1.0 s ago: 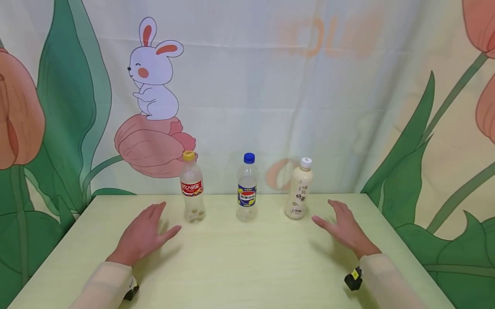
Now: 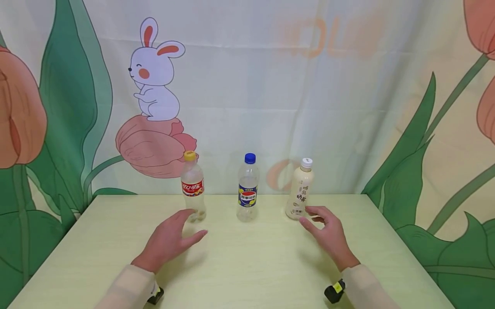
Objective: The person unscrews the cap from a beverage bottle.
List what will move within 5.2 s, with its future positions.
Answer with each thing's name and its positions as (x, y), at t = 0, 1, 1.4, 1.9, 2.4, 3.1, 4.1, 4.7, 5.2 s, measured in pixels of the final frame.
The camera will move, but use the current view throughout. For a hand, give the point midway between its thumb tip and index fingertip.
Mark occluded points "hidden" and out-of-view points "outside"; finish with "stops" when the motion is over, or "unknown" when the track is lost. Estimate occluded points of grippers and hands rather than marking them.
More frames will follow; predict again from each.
left hand: (201, 213) (222, 206) (226, 202) (232, 196) (235, 191) (240, 185) stops
right hand: (291, 206) (266, 194) (261, 184) (256, 171) (253, 162) (246, 157) (242, 157) stops

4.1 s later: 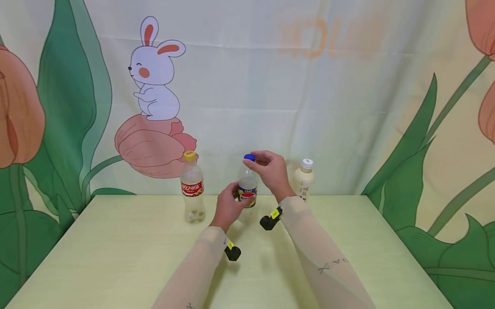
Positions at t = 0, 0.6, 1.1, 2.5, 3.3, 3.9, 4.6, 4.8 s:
clear plastic bottle with blue and yellow label: (247, 192) (247, 194) (247, 194) (251, 218) (253, 231) (255, 234) stops
blue bottle cap: (250, 159) (251, 159) (250, 159) (257, 174) (259, 184) (262, 186) stops
left hand: (243, 185) (243, 186) (243, 187) (250, 206) (252, 218) (254, 221) (255, 223) (256, 224)
right hand: (242, 157) (242, 158) (241, 158) (247, 174) (248, 183) (250, 184) (249, 188) (249, 189)

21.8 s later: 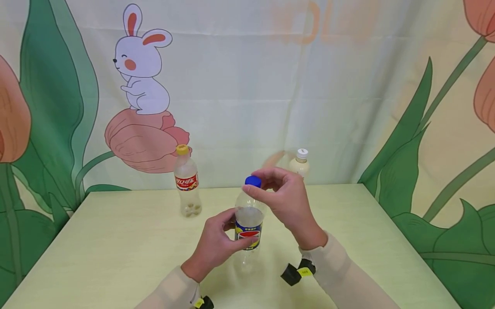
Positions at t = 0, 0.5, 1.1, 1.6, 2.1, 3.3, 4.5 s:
clear plastic bottle with blue and yellow label: (248, 229) (248, 229) (249, 229) (249, 229) (247, 229) (248, 229) (245, 200)
blue bottle cap: (253, 182) (253, 182) (254, 182) (253, 182) (251, 183) (253, 181) (247, 203)
left hand: (248, 217) (249, 217) (249, 216) (248, 217) (248, 217) (248, 216) (241, 193)
right hand: (243, 180) (243, 178) (246, 181) (245, 181) (244, 179) (244, 179) (239, 199)

